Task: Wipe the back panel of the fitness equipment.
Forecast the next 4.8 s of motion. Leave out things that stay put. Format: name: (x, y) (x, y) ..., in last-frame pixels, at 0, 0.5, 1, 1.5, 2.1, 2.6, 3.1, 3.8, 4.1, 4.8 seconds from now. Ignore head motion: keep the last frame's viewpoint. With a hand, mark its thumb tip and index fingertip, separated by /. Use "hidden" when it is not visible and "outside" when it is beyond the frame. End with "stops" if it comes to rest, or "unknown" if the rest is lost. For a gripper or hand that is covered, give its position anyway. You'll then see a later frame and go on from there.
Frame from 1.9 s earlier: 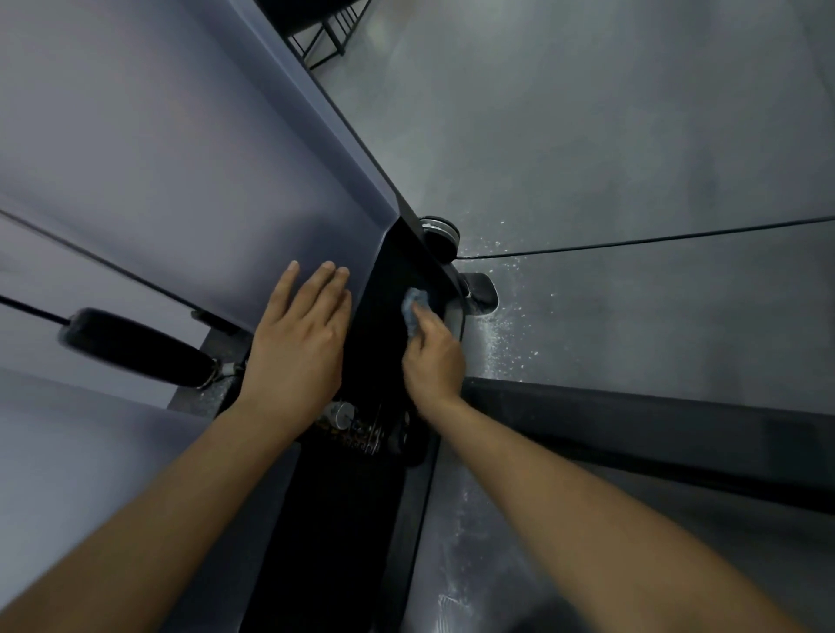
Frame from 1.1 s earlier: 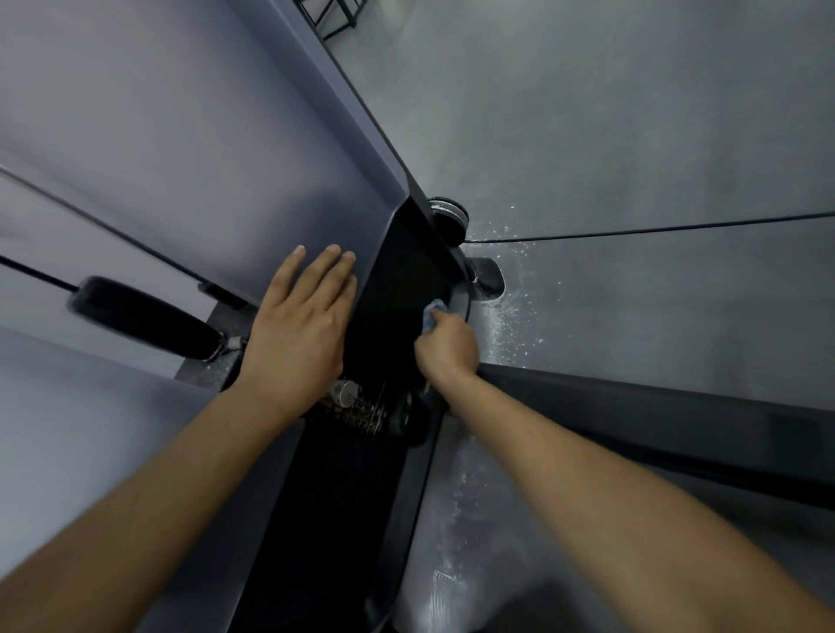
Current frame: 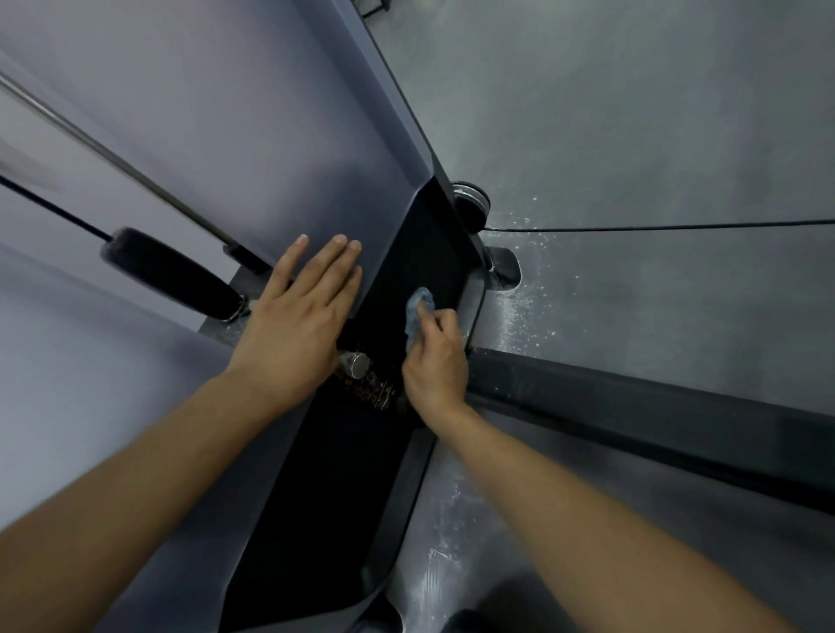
small blue cleaning cloth: (419, 309) (381, 299) (387, 311) (424, 342) (420, 344) (432, 374) (460, 303) (463, 293) (459, 304) (455, 312)
left hand: (328, 320)/(350, 258) (335, 325)/(354, 263) (345, 325)/(358, 259) (342, 328)/(357, 261) (355, 323)/(365, 260) (404, 320)/(412, 271) (427, 323)/(431, 287) stops
right hand: (421, 336)/(419, 303) (388, 322)/(380, 292) (390, 335)/(388, 303) (425, 372)/(426, 335) (427, 378)/(424, 336) (449, 403)/(437, 363) (469, 330)/(467, 305) (471, 310)/(467, 302) (473, 320)/(468, 308) (474, 336)/(464, 320)

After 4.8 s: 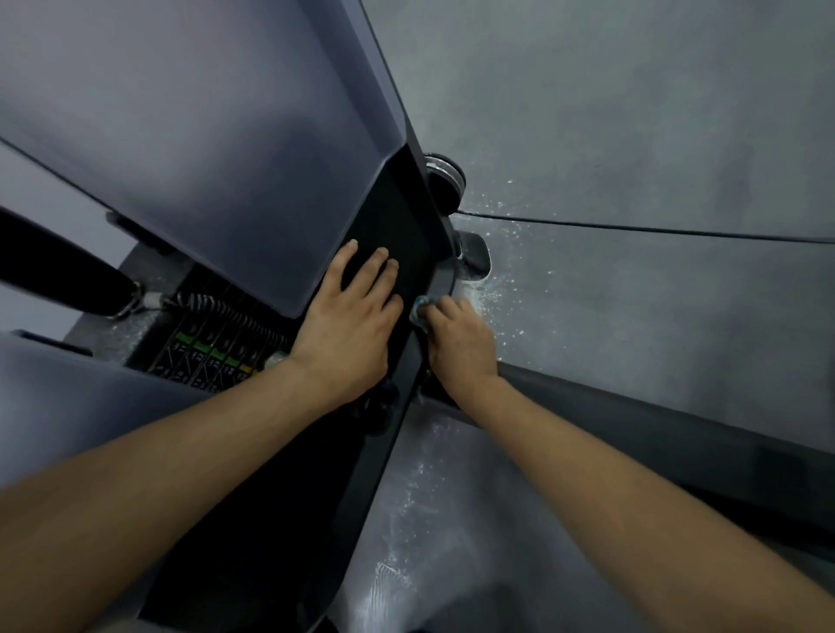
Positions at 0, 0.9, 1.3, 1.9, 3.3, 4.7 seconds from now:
small blue cleaning cloth: (420, 311) (376, 415) (383, 416) (419, 375) (425, 330) hidden
left hand: (389, 330)/(397, 288) (355, 380)/(368, 327) (363, 376)/(370, 326) (394, 362)/(393, 313) (404, 344)/(403, 293) unknown
right hand: (440, 339)/(430, 321) (392, 440)/(379, 422) (405, 438)/(381, 411) (428, 392)/(422, 365) (410, 369)/(409, 346) unknown

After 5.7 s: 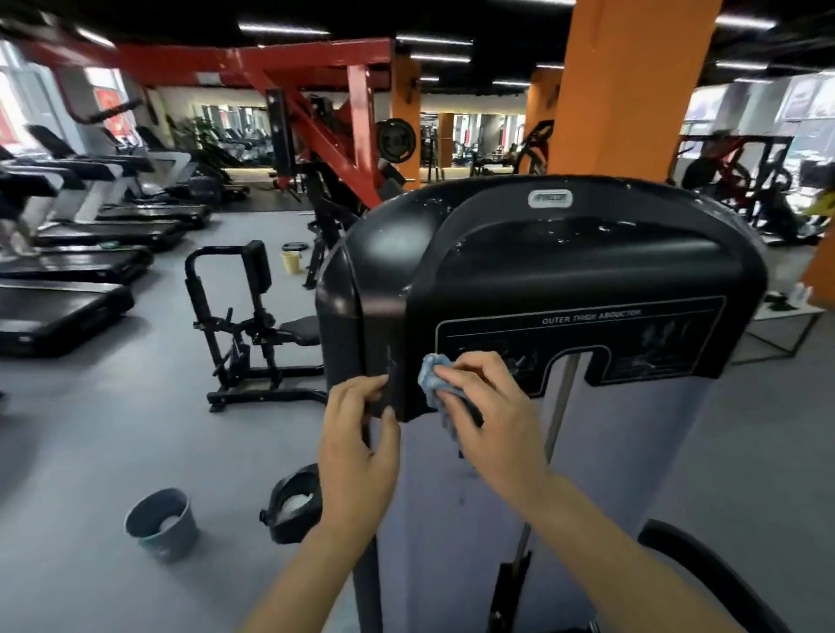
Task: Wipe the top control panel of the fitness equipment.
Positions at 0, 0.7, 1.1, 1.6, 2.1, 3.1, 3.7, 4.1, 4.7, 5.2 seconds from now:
small blue cleaning cloth: (438, 382) (375, 388) (377, 382) (369, 334) (368, 317) (401, 401) (422, 404) (441, 328) (460, 320) (468, 320)
left hand: (388, 412)/(386, 378) (341, 409)/(333, 348) (331, 418)/(335, 351) (326, 410)/(335, 346) (335, 384)/(339, 327) (355, 387)/(372, 334) (377, 387)/(392, 338) (398, 379)/(395, 334) (408, 390)/(409, 339) (414, 381)/(426, 324)
right hand: (447, 389)/(445, 368) (392, 402)/(371, 386) (392, 394)/(377, 380) (379, 347)/(366, 333) (386, 318)/(377, 307) (413, 395)/(409, 397) (435, 403)/(425, 402) (450, 339)/(443, 327) (472, 330)/(464, 319) (484, 325)/(475, 315)

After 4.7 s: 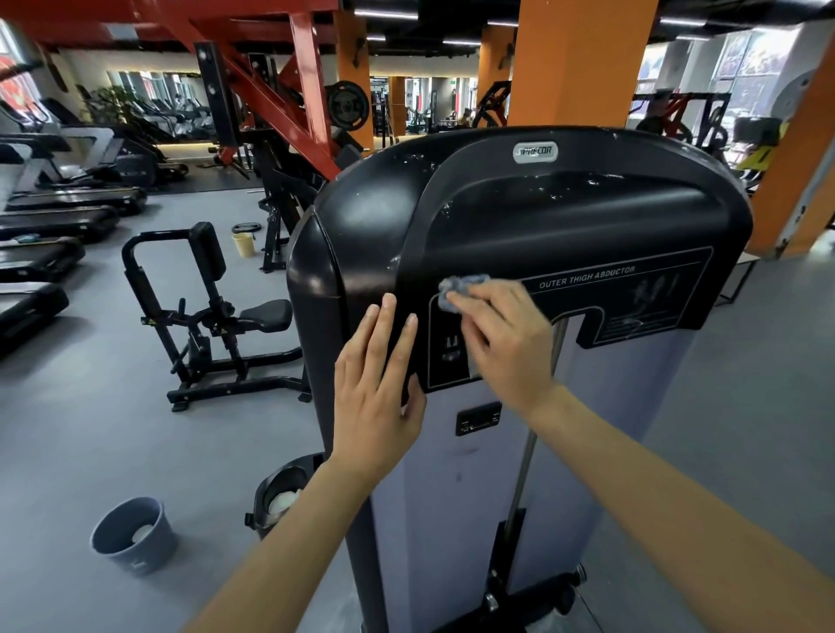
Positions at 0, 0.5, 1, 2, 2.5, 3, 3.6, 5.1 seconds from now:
small blue cleaning cloth: (458, 291) (467, 290) (471, 365) (519, 280) (534, 259) (512, 349) (525, 359) (573, 257)
left hand: (405, 372)/(404, 316) (411, 362)/(421, 298) (431, 351)/(443, 283) (470, 338)/(464, 270) (479, 333)/(463, 270) (491, 325)/(471, 265) (507, 333)/(506, 260) (522, 330)/(525, 249)
right hand: (472, 301)/(462, 290) (485, 294)/(474, 284) (485, 365)/(472, 361) (533, 284)/(519, 276) (554, 262)/(538, 258) (533, 357)/(519, 350) (539, 362)/(524, 358) (597, 254)/(583, 251)

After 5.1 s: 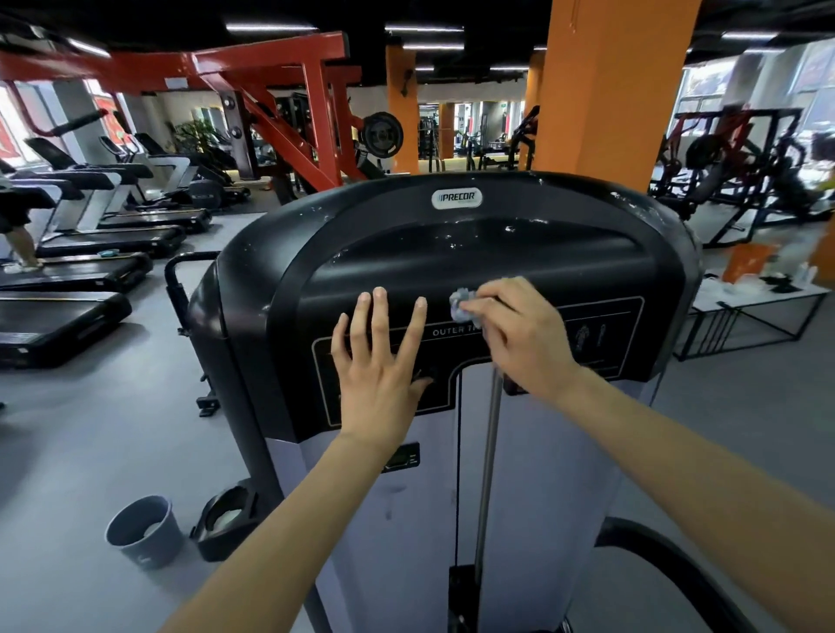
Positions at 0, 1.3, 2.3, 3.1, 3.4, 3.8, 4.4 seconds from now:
small blue cleaning cloth: (462, 305) (508, 298) (519, 377) (529, 364) (548, 329) (560, 322) (562, 325)
left hand: (424, 374)/(410, 297) (473, 349)/(459, 286) (496, 342)/(498, 282) (502, 340)/(504, 283) (510, 337)/(509, 281) (519, 335)/(521, 284) (530, 341)/(530, 286)
right hand: (485, 304)/(473, 300) (531, 298)/(515, 292) (531, 377)/(518, 371) (547, 363)/(531, 359) (563, 332)/(553, 325) (580, 322)/(565, 316) (579, 327)/(568, 319)

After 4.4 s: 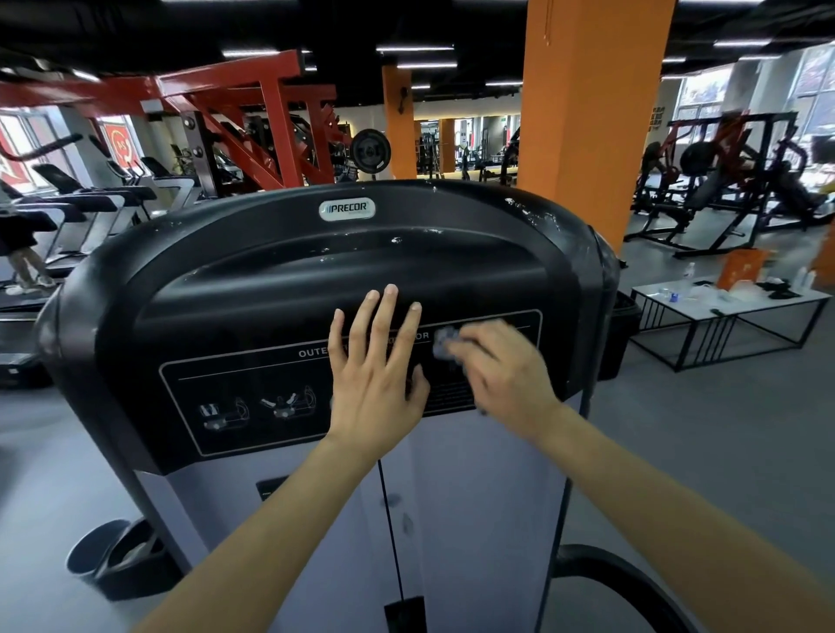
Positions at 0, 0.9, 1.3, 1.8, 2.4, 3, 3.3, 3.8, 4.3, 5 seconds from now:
small blue cleaning cloth: (446, 343) (473, 330) (476, 359) (484, 397) (494, 386) (518, 375) (529, 339) (529, 372) (504, 264) (468, 273)
left hand: (411, 361)/(404, 301) (434, 364)/(428, 298) (444, 351)/(437, 295) (456, 352)/(446, 287) (465, 346)/(455, 282) (484, 341)/(482, 279) (492, 343)/(484, 279) (496, 343)/(493, 277) (477, 336)/(472, 277) (360, 335)/(350, 282)
right hand: (464, 345)/(453, 337) (492, 329)/(484, 327) (502, 356)/(487, 357) (504, 394)/(486, 394) (508, 383)/(494, 382) (536, 373)/(528, 375) (546, 334)/(538, 336) (548, 367)/(539, 373) (525, 279)/(509, 259) (426, 284)/(413, 252)

